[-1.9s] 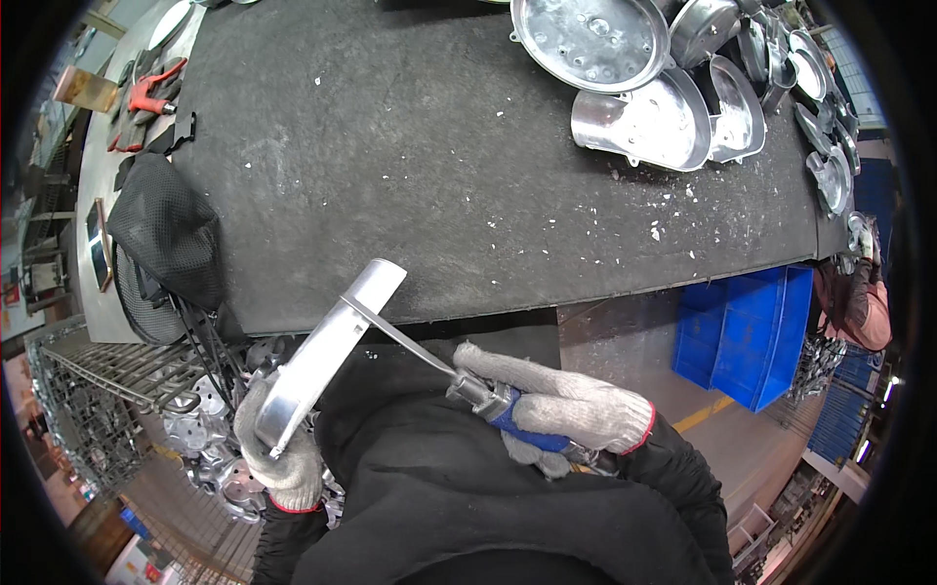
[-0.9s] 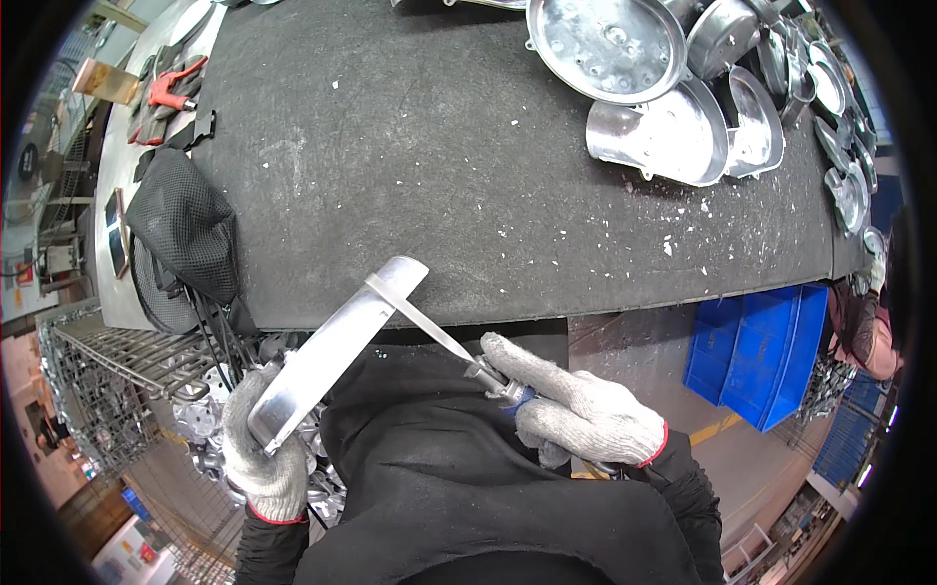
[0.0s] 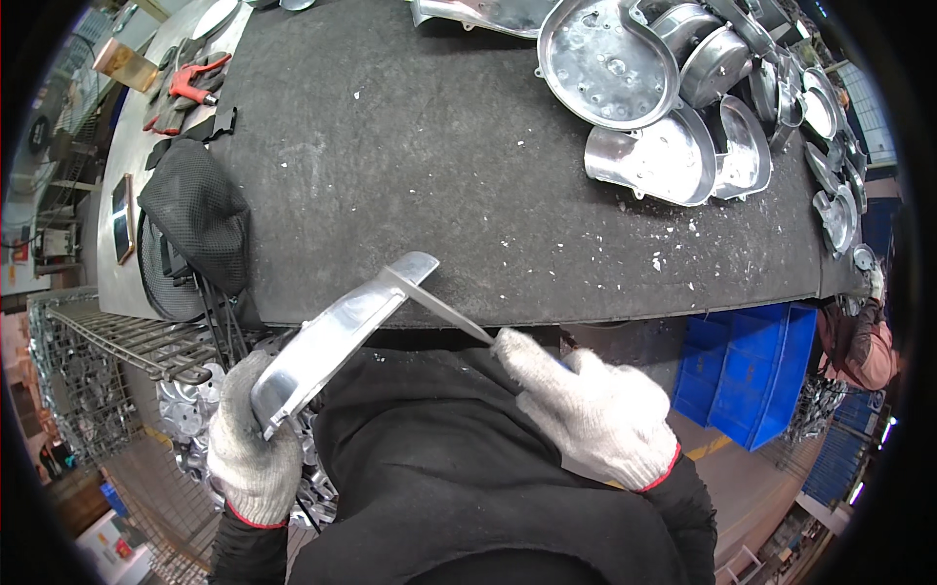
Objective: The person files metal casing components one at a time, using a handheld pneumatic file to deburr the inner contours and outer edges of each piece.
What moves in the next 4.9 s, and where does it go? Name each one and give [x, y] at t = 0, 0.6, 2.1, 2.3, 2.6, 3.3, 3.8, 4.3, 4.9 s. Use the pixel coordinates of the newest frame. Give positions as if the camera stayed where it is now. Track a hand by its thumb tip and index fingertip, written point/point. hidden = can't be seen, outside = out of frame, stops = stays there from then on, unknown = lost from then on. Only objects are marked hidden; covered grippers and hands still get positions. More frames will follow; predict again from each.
blue-handled pneumatic file: [512, 358] [500, 396] [508, 439] [498, 455] [531, 429] [541, 454] [590, 380] [518, 424] [620, 336]
silver metal casing: [340, 341] [348, 343] [347, 331] [367, 330] [370, 317] [387, 314] [389, 290] [415, 298] [494, 244]
left hand: [272, 391]/[255, 360] [275, 398]/[263, 363] [298, 395]/[284, 352] [304, 395]/[297, 330] [316, 376]/[312, 322] [318, 373]/[323, 314] [325, 352]/[323, 292] [331, 335]/[352, 286] [425, 243]/[428, 219]
right hand: [530, 409]/[505, 343] [519, 424]/[492, 362] [520, 491]/[502, 383] [528, 498]/[483, 396] [554, 477]/[540, 388] [560, 501]/[542, 398] [581, 454]/[594, 362] [531, 505]/[519, 391] [598, 397]/[632, 317]

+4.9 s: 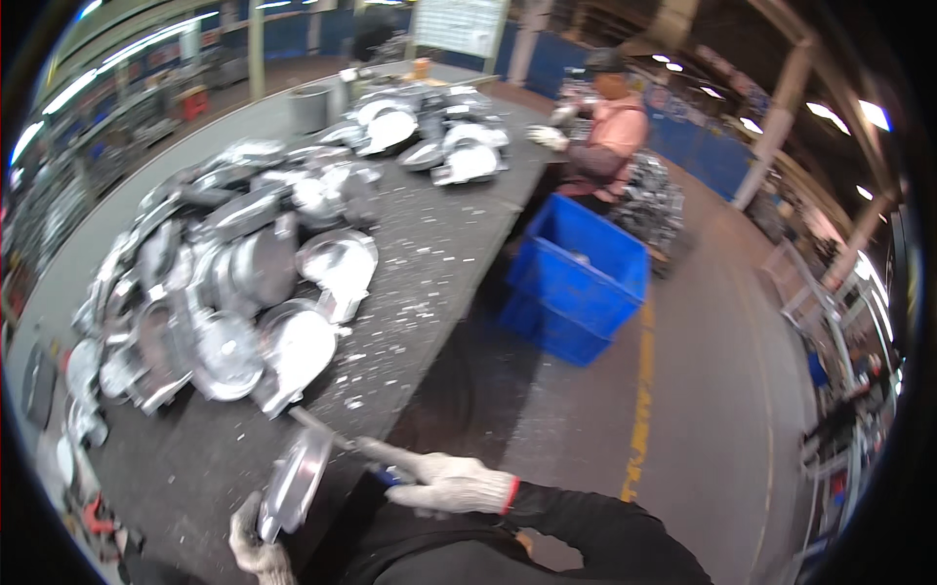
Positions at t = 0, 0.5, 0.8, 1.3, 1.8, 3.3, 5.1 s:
blue-handled pneumatic file: [369, 461] [327, 513] [346, 533] [364, 528] [363, 528] [349, 533] [333, 532]
silver metal casing: [294, 484] [267, 557] [269, 565] [271, 565] [270, 550] [240, 523] [237, 520]
left hand: [268, 516]/[256, 504] outside outside outside outside outside/[227, 569] outside/[232, 568]
right hand: [396, 497]/[371, 442] [357, 525]/[317, 484] [367, 538]/[338, 512] [390, 537]/[357, 508] [403, 541]/[347, 515] [384, 549]/[327, 519] [375, 558]/[327, 533]

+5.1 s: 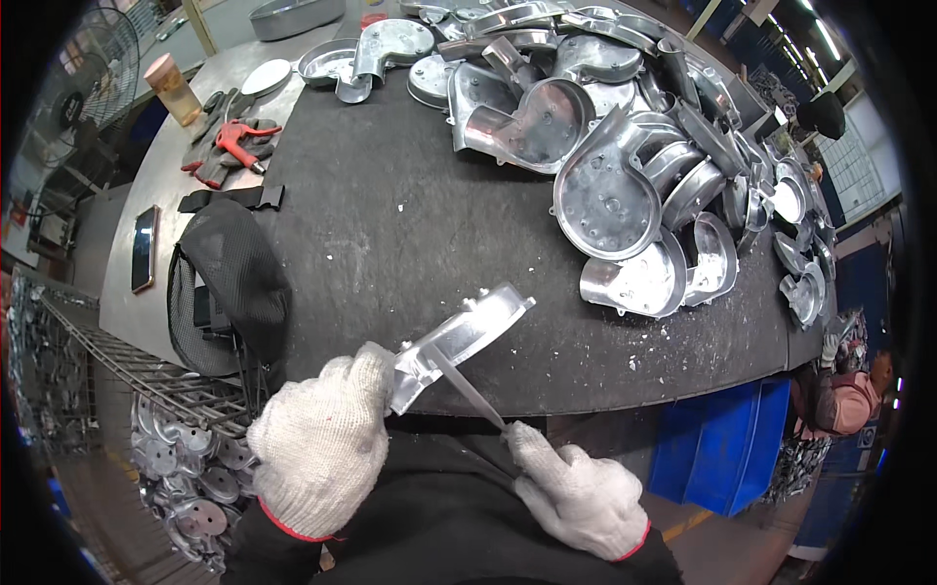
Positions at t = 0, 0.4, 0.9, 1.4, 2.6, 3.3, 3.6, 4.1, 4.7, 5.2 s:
blue-handled pneumatic file: [515, 440] [523, 428] [497, 457] [510, 452] [456, 512] [470, 496] [462, 510] [567, 377] [567, 336] [550, 341]
silver metal casing: [455, 339] [452, 335] [449, 346] [445, 354] [426, 368] [434, 363] [435, 364] [62, 382] [233, 457] hidden
left hand: [350, 415]/[374, 366] [352, 407]/[376, 364] [344, 430]/[368, 376] [339, 421]/[364, 372] [358, 426]/[345, 390] [351, 418]/[352, 389] [363, 423]/[364, 384] [120, 449]/[107, 431] [262, 476]/[265, 474] [294, 229]/[303, 177]
right hand: [515, 495]/[512, 437] [526, 481]/[521, 411] [502, 505]/[487, 444] [516, 501]/[504, 437] [476, 534]/[440, 482] [487, 524]/[465, 459] [477, 531]/[451, 473] [558, 429]/[586, 344] [552, 383]/[584, 314] [541, 388]/[570, 327]

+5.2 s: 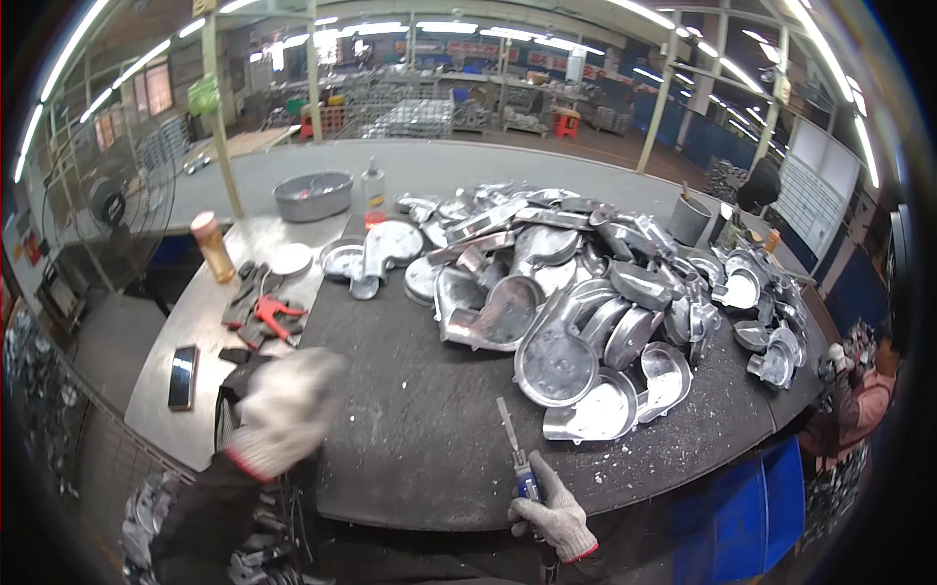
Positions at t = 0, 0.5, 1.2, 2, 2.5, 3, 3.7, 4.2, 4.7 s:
blue-handled pneumatic file: [523, 471] [514, 471] [524, 473] [542, 562] [538, 559] [537, 546] [535, 544] [521, 531] [512, 534]
silver metal casing: [496, 316] [489, 330] [441, 435] [428, 474] [424, 471] [433, 474] stops
left hand: [328, 395]/[335, 362] [460, 346]/[467, 318] [404, 483]/[402, 450] [421, 524]/[390, 500] stops
right hand: [518, 505]/[539, 459] [507, 505]/[526, 455] [516, 506]/[534, 458] [543, 575]/[550, 543] [539, 577]/[546, 541] [541, 564]/[540, 525] [538, 565]/[540, 524] [518, 555]/[539, 514] [510, 555]/[527, 510]

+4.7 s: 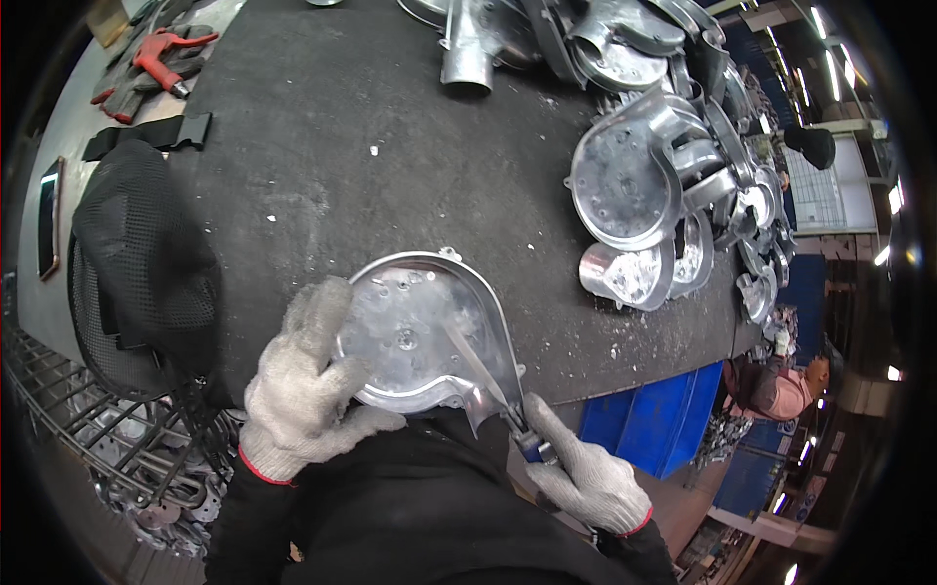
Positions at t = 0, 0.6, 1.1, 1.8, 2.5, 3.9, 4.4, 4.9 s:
blue-handled pneumatic file: [524, 433] [517, 426] [525, 392] [480, 393] [483, 405] [511, 415] [553, 434] [560, 434]
left hand: [394, 421]/[355, 375] [398, 422]/[354, 375] [399, 424]/[358, 373] [395, 434]/[359, 322] [392, 409]/[345, 304] [383, 400]/[352, 301] [385, 402]/[351, 308] [389, 390]/[375, 327]
right hand: [525, 471]/[541, 394] [528, 465]/[530, 395] [533, 432]/[537, 356] [497, 442]/[492, 363] [505, 442]/[488, 366] [527, 447]/[499, 379] [574, 469]/[559, 401] [563, 483]/[566, 409]

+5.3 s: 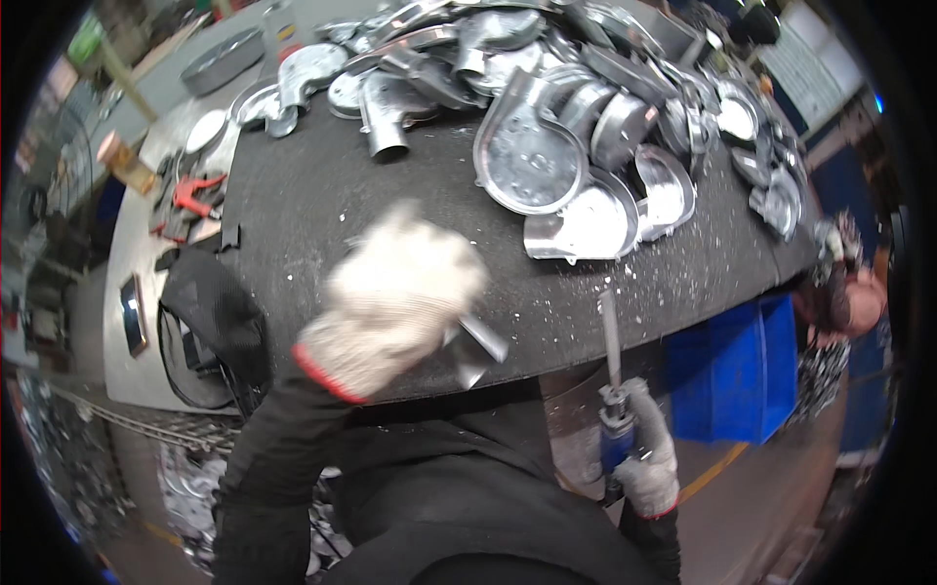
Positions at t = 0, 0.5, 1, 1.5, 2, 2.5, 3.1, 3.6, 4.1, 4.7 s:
blue-handled pneumatic file: [615, 412] [504, 391] [465, 361] [485, 339] [475, 383] [487, 374] [476, 351] [464, 393] [471, 385] [475, 382]
silver metal casing: [457, 333] [374, 285] [379, 292] [373, 284] [365, 291] [368, 297] [367, 297] [353, 310] [353, 312] [376, 304]
left hand: [419, 268]/[442, 238] [358, 292]/[340, 264] [360, 298]/[335, 270] [360, 297]/[334, 267] [356, 305]/[323, 282] [349, 315]/[317, 290] [353, 323]/[325, 297] [350, 331]/[318, 297] [343, 334]/[310, 302] [356, 317]/[319, 293]
right hand: [613, 473]/[630, 379] [504, 436]/[510, 362] [483, 401]/[475, 346] [527, 379]/[495, 324] [503, 410]/[483, 359] [501, 403]/[483, 328] [501, 405]/[480, 338] [492, 398]/[464, 378] [489, 396]/[472, 367] [488, 414]/[482, 351]

